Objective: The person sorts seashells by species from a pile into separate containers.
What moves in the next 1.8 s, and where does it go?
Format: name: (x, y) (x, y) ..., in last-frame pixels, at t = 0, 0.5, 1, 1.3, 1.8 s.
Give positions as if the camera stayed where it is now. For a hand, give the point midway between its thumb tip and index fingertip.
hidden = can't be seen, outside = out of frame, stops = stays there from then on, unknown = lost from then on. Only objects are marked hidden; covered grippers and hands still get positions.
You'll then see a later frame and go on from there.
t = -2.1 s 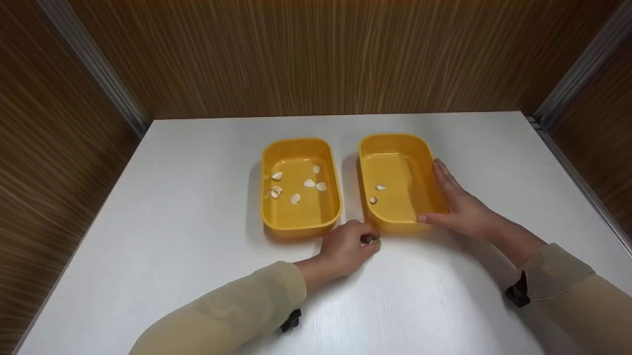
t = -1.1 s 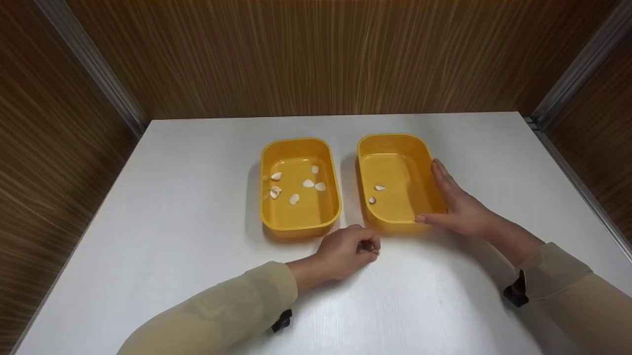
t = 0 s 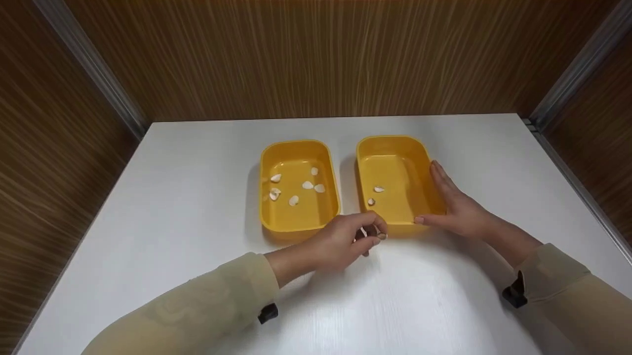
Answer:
small brown seashell: (382, 237) (382, 184) (389, 172) (389, 171) (385, 181)
left hand: (388, 236) (390, 186) (396, 172) (396, 170) unknown

